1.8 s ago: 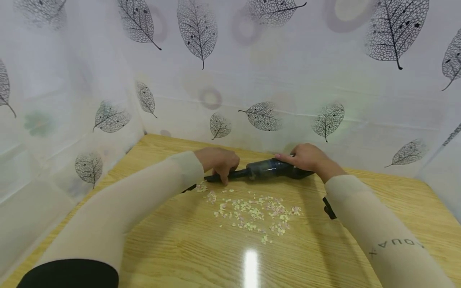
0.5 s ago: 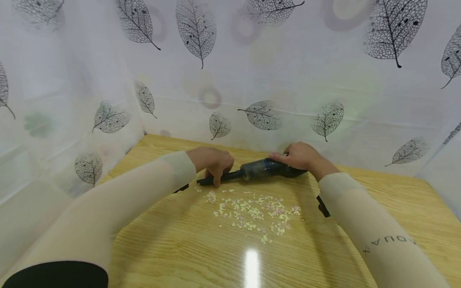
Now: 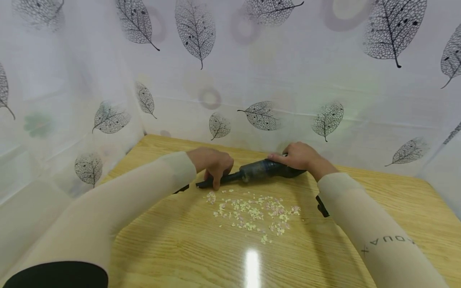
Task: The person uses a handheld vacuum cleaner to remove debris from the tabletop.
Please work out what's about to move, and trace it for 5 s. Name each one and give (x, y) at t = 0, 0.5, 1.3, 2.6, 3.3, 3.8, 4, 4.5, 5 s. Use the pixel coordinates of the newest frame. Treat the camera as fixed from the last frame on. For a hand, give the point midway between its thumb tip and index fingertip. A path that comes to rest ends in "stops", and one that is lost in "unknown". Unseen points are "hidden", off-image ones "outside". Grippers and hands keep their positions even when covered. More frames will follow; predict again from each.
black handheld vacuum cleaner: (259, 170) (259, 170) (265, 170) (279, 171) (290, 173) (299, 174) (302, 175) (310, 176) (315, 177)
left hand: (218, 185) (221, 186) (228, 187) (242, 187) (254, 187) (263, 189) (266, 190) (273, 192) (279, 195)
right hand: (277, 161) (280, 163) (286, 164) (298, 163) (309, 164) (319, 162) (322, 162) (330, 163) (337, 164)

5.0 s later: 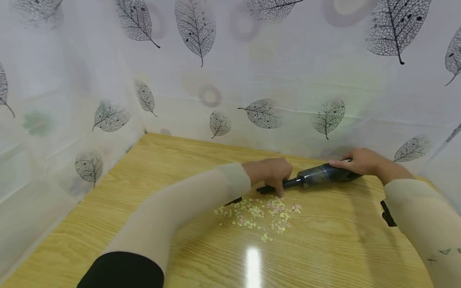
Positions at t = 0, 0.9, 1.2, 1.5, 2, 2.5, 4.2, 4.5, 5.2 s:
black handheld vacuum cleaner: (316, 175) (326, 177) (328, 178) (334, 179) (341, 182) (348, 185) (369, 196) (365, 197) (350, 202)
left hand: (280, 193) (292, 194) (295, 194) (300, 195) (308, 197) (316, 201) (346, 222) (342, 225) (325, 230)
right hand: (338, 162) (349, 163) (351, 164) (357, 165) (365, 168) (373, 171) unknown

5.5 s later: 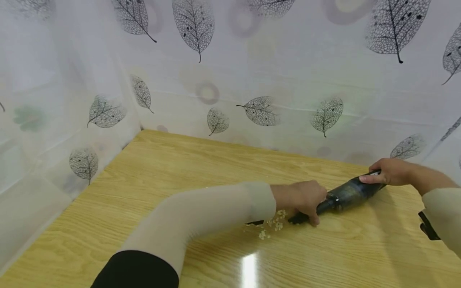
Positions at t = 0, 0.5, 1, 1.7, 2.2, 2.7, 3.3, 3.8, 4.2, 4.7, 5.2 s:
black handheld vacuum cleaner: (345, 195) (346, 189) (344, 185) (336, 180) (326, 178) (324, 179) (333, 182) (333, 185) (327, 183) (322, 181) (321, 181)
left hand: (319, 217) (316, 208) (311, 201) (301, 194) (294, 192) (291, 195) (302, 199) (302, 202) (297, 201) (291, 200) (288, 200)
right hand: (365, 176) (368, 173) (368, 170) (359, 167) (349, 165) (345, 164) (355, 166) (354, 168) (348, 166) (342, 165) (341, 164)

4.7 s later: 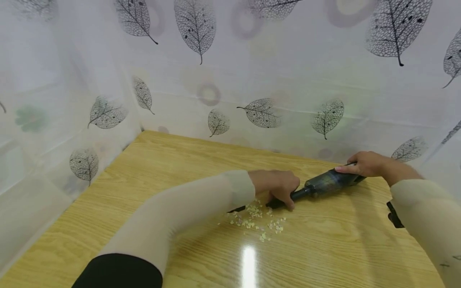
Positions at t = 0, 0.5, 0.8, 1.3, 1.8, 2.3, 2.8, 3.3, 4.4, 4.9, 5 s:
black handheld vacuum cleaner: (323, 183) (321, 183) (320, 182) (316, 179) (314, 178) (311, 179) (304, 180) (300, 179) (290, 179) (285, 178) (284, 178)
left hand: (291, 202) (289, 202) (288, 199) (283, 194) (282, 194) (281, 193) (273, 191) (268, 191) (254, 194) (249, 193) (249, 193)
right hand: (343, 167) (342, 166) (341, 165) (337, 163) (334, 164) (331, 165) (324, 166) (322, 165) (312, 169) (306, 169) (305, 168)

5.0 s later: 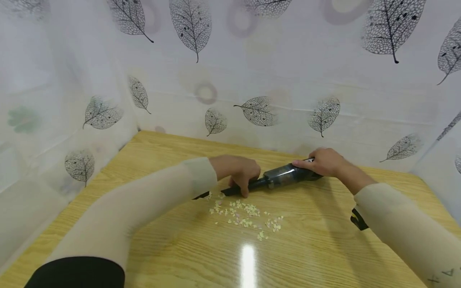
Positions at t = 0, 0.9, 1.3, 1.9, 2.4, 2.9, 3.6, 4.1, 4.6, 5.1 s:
black handheld vacuum cleaner: (281, 176) (273, 174) (268, 172) (262, 171) (259, 171) (260, 171) (263, 171) (270, 174) (274, 175) (279, 175)
left hand: (246, 191) (239, 188) (239, 184) (232, 184) (229, 185) (224, 190) (231, 188) (239, 191) (245, 192) (250, 192)
right hand: (302, 166) (295, 165) (289, 164) (285, 163) (282, 162) (282, 162) (284, 162) (290, 164) (293, 160) (298, 160)

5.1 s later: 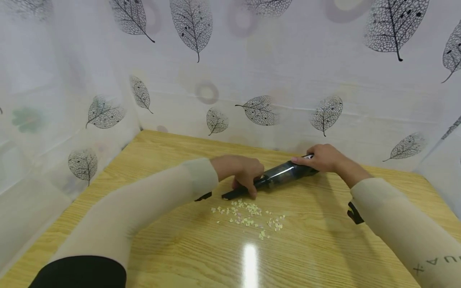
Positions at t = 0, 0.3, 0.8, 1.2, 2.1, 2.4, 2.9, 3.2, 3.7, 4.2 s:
black handheld vacuum cleaner: (281, 174) (283, 174) (287, 174) (291, 175) (300, 178) (304, 178) (309, 179) (311, 181) (314, 182) (315, 182)
left hand: (252, 191) (255, 191) (260, 192) (264, 193) (273, 195) (276, 195) (281, 197) (284, 198) (287, 201) (288, 199)
right hand: (300, 159) (303, 158) (307, 159) (311, 160) (320, 160) (323, 161) (330, 162) (332, 163) (335, 164) (338, 164)

